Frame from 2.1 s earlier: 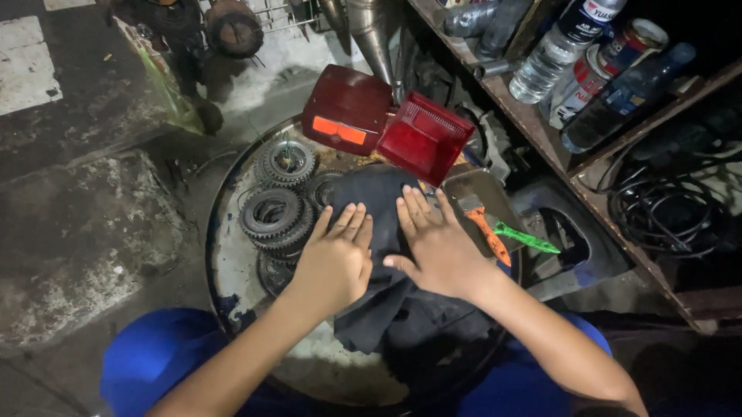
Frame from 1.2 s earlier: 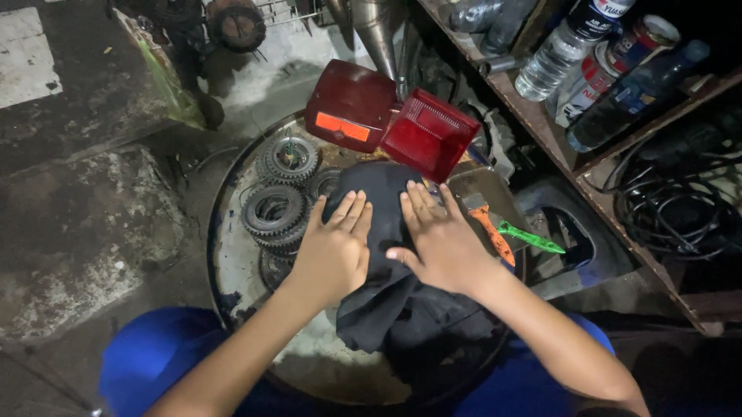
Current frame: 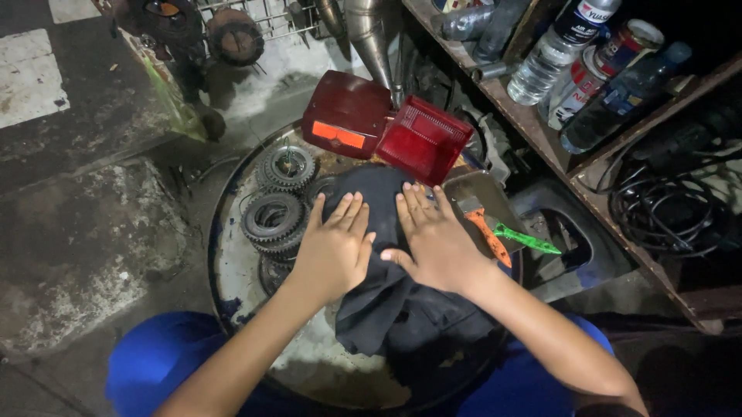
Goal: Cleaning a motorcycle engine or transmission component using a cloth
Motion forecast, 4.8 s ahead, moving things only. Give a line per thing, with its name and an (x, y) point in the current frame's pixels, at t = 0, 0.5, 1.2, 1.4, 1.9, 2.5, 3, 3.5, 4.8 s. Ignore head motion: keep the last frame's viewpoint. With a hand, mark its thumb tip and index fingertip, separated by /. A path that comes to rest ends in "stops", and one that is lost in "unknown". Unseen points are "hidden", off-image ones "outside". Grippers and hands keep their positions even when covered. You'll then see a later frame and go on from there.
left hand: (372, 232)/(366, 206) (377, 248)/(368, 220) (378, 257)/(366, 231) (372, 242)/(367, 212) (378, 250)/(364, 223) (370, 229)/(365, 201) (376, 255)/(364, 219) (376, 248)/(361, 215) (373, 243)/(361, 212)
right hand: (382, 252)/(402, 197) (380, 273)/(406, 214) (380, 282)/(404, 221) (382, 263)/(405, 206) (379, 274)/(403, 213) (385, 246)/(404, 193) (382, 274)/(403, 213) (384, 263)/(403, 207) (381, 256)/(401, 204)

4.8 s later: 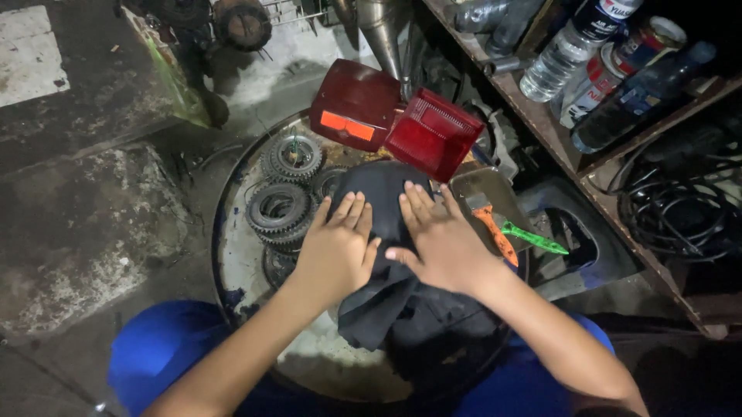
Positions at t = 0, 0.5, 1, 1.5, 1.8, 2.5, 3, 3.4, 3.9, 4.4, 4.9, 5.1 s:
left hand: (378, 238)/(367, 206) (384, 254)/(368, 221) (378, 228)/(369, 193) (384, 258)/(368, 227) (379, 231)/(370, 199) (382, 249)/(370, 216) (386, 247)/(368, 214) (379, 243)/(368, 208) (383, 252)/(365, 221) (378, 228)/(369, 195) (384, 257)/(368, 224) (382, 245)/(370, 210)
right hand: (386, 252)/(407, 199) (384, 269)/(407, 211) (390, 235)/(408, 184) (386, 278)/(409, 217) (390, 244)/(408, 191) (385, 267)/(408, 209) (386, 263)/(409, 205) (387, 257)/(407, 201) (384, 273)/(405, 213) (388, 244)/(407, 192) (382, 279)/(408, 220) (383, 262)/(409, 206)

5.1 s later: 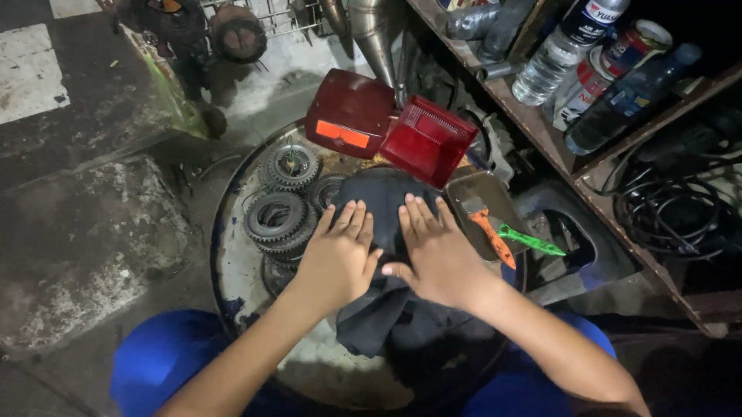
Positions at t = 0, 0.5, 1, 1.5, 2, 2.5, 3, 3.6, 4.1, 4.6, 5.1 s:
left hand: (380, 250)/(367, 216) (382, 257)/(363, 227) (375, 233)/(365, 200) (379, 252)/(364, 223) (380, 248)/(363, 217) (377, 240)/(364, 204) (378, 250)/(365, 223) (376, 242)/(363, 213) (380, 243)/(367, 211) (379, 252)/(365, 230) (373, 237)/(365, 204)
right hand: (381, 267)/(406, 210) (378, 278)/(403, 219) (386, 248)/(404, 196) (383, 275)/(404, 218) (384, 266)/(405, 211) (387, 247)/(404, 197) (388, 273)/(405, 220) (386, 257)/(402, 204) (387, 257)/(404, 206) (385, 282)/(404, 226) (388, 253)/(404, 200)

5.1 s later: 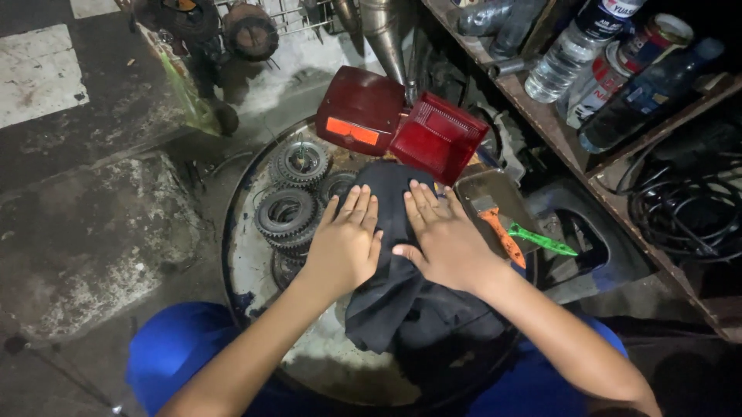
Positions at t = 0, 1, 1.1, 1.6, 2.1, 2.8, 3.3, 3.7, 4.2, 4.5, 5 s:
dark grey cloth: (401, 263) (400, 266) (399, 267) (401, 262) (402, 258) (396, 279) (397, 278) (399, 265) stops
left hand: (379, 232)/(372, 199) (387, 240)/(369, 206) (384, 245)/(370, 216) (368, 236)/(368, 209) (374, 228)/(371, 197) (374, 250)/(363, 228) (393, 267)/(383, 233) (385, 234)/(377, 202) (375, 237)/(369, 208) (383, 264)/(372, 231) (385, 240)/(383, 206)
right hand: (394, 248)/(411, 195) (389, 258)/(411, 201) (386, 273)/(411, 213) (388, 243)/(407, 192) (386, 236)/(403, 186) (370, 295)/(381, 231) (382, 295)/(404, 233) (393, 245)/(410, 193) (385, 241)/(391, 189) (387, 273)/(395, 213) (395, 252)/(411, 199)

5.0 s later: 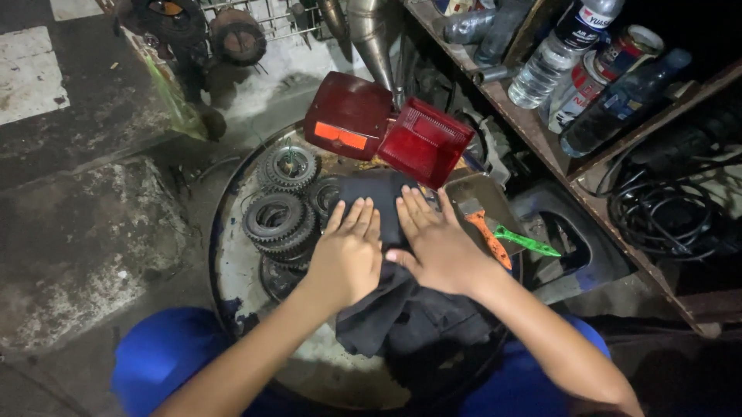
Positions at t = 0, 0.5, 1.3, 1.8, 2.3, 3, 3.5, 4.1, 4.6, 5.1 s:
left hand: (377, 243)/(374, 210) (365, 232)/(355, 204) (385, 279)/(377, 239) (377, 230)/(373, 198) (363, 238)/(356, 207) (387, 258)/(382, 222) (376, 217)/(370, 189) (380, 275)/(373, 230) (381, 256)/(373, 220) (375, 226)/(368, 192)
right hand: (386, 255)/(402, 203) (374, 240)/(381, 190) (387, 286)/(400, 226) (383, 235)/(392, 189) (372, 245)/(373, 197) (386, 271)/(403, 216) (384, 224)/(389, 180) (383, 278)/(393, 220) (390, 265)/(401, 211) (380, 229)/(387, 183)

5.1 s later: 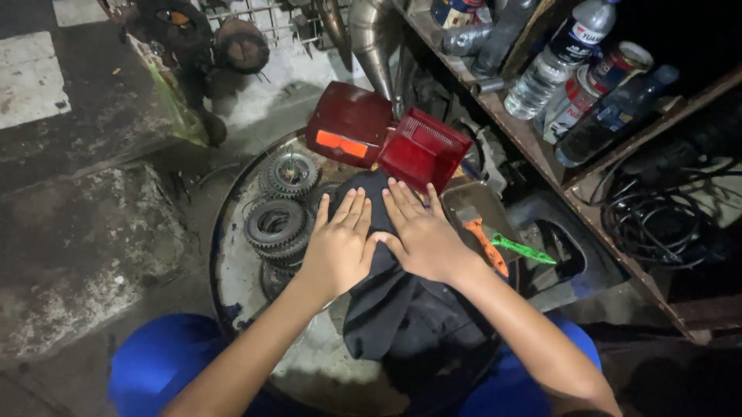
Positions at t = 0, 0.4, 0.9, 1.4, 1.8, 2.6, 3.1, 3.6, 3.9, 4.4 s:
left hand: (375, 234)/(368, 200) (384, 250)/(368, 216) (369, 290)/(365, 247) (350, 262)/(353, 226) (348, 276)/(364, 241) (389, 258)/(392, 221) (371, 233)/(363, 205) (370, 270)/(362, 235) (370, 283)/(360, 247) (363, 254)/(355, 214)
right hand: (380, 237)/(387, 192) (383, 246)/(392, 202) (397, 312)/(393, 243) (370, 288)/(368, 229) (379, 298)/(379, 239) (398, 253)/(409, 211) (383, 243)/(388, 198) (375, 283)/(379, 231) (381, 311)/(380, 248) (371, 282)/(376, 224)

